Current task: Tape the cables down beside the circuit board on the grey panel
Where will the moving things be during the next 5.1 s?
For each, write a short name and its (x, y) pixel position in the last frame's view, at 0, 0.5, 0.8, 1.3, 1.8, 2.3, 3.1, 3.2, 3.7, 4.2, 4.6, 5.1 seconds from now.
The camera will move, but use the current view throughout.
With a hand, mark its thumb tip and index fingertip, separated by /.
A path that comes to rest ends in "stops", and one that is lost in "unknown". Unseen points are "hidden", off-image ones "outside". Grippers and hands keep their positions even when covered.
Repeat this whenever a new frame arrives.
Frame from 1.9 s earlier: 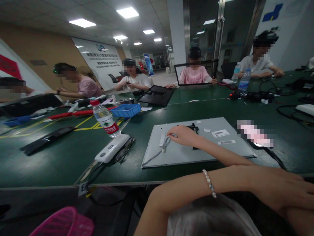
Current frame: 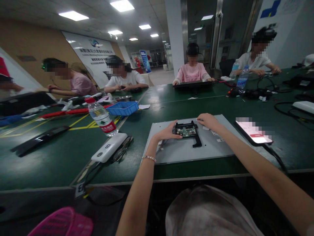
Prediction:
long white tape strip: (161, 137) (161, 137) (161, 137) (161, 137) (161, 137) (161, 137) (161, 137) (161, 137) (161, 137) (161, 137) (161, 137) (166, 130)
short white tape strip: (206, 128) hidden hidden hidden (206, 128) (205, 128) (199, 130) stops
left hand: (182, 138)/(177, 120) (182, 139)/(178, 121) (182, 139)/(180, 121) (182, 139)/(178, 120) (182, 139)/(178, 120) (188, 132)/(189, 122) (191, 132)/(198, 129) (191, 133)/(199, 130) (192, 134)/(199, 133) (181, 125)/(185, 123) (161, 131)/(162, 126) (160, 125)/(161, 125)
right hand: (199, 121)/(197, 121) (188, 119)/(186, 119) (181, 123)/(180, 124) (191, 122)/(188, 121) (206, 128)/(206, 126) (206, 128)/(205, 126) (201, 130)/(200, 129) (200, 131)/(199, 130) (200, 132)/(199, 132) (201, 128)/(200, 129) (199, 128)/(198, 129) (199, 126)/(197, 128)

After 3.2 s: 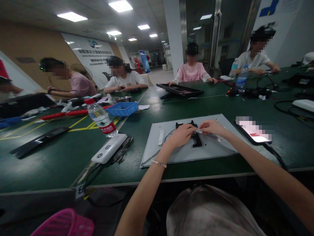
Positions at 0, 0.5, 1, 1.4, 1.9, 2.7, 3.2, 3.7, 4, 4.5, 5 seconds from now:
long white tape strip: (161, 137) (161, 137) (161, 137) (161, 138) (166, 130) (168, 139) stops
left hand: (191, 133)/(199, 130) (192, 134)/(199, 133) (180, 125)/(185, 123) (161, 131)/(162, 127) (160, 126)/(161, 125) (166, 134)/(167, 130) (166, 136)/(168, 135) (166, 136)/(168, 135) (166, 135)/(168, 135) (164, 131)/(166, 129) (163, 132)/(166, 131)
right hand: (200, 131)/(199, 130) (200, 132)/(199, 132) (201, 128)/(200, 129) (199, 127)/(198, 128) (199, 126)/(197, 128) (173, 149)/(170, 144) (173, 154)/(170, 148) (173, 154)/(172, 148) (172, 154)/(171, 148) (178, 142)/(176, 140) (201, 131)/(199, 129)

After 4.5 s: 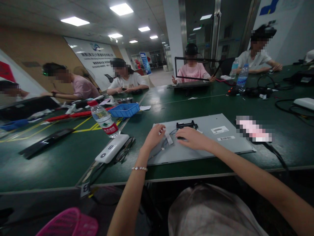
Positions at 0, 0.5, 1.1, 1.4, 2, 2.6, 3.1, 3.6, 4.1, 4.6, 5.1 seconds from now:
long white tape strip: (169, 138) (168, 137) (163, 135) (162, 136) (162, 137) (161, 138) hidden hidden hidden hidden hidden
short white tape strip: (200, 131) (199, 130) (204, 127) (206, 128) (205, 128) (205, 128) (205, 128) hidden hidden hidden hidden
left hand: (165, 131)/(167, 129) (163, 132)/(167, 131) (159, 130)/(163, 129) (159, 131)/(164, 130) (161, 132)/(164, 128) (161, 132)/(164, 129) (167, 130)/(167, 124) (180, 150)/(174, 130) (180, 149)/(173, 130) (181, 143)/(175, 123) (181, 121)/(176, 118)
right hand: (179, 141)/(177, 140) (201, 130)/(199, 128) (206, 128)/(205, 127) (207, 125)/(206, 123) (181, 124)/(180, 124) (189, 120)/(188, 121) (200, 125)/(200, 122) (198, 130)/(200, 122) stops

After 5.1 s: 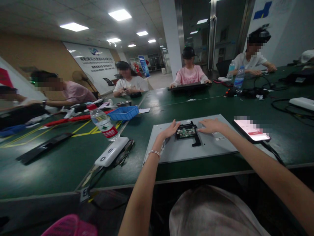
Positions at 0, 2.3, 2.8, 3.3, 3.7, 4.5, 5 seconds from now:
short white tape strip: hidden hidden hidden hidden (205, 129) (203, 129) (198, 128)
right hand: (198, 130)/(199, 122) (180, 125)/(180, 126) (180, 125)/(178, 125) (183, 122)/(180, 123) (205, 126)/(204, 124) (204, 127)/(202, 127) (200, 127)/(198, 128)

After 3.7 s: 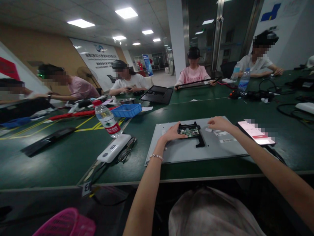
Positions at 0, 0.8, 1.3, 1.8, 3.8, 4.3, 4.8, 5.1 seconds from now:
short white tape strip: (209, 130) (207, 130) (202, 129) (202, 129) stops
left hand: (187, 137)/(181, 121) (187, 137)/(180, 121) (189, 135)/(184, 120) (200, 136)/(204, 128) unknown
right hand: (208, 126)/(207, 125) (208, 128)/(206, 128) (204, 128)/(201, 128) (202, 128)/(201, 128) unknown

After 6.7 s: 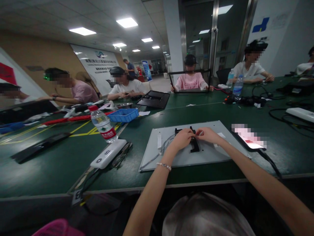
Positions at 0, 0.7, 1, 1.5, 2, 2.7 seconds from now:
long white tape strip: (159, 141) (160, 142) (159, 139) (166, 145) stops
left hand: (191, 137)/(197, 137) (160, 138)/(162, 134) (158, 130)/(158, 131) (163, 139)/(163, 135) (168, 147)/(167, 145) (166, 144)/(166, 138)

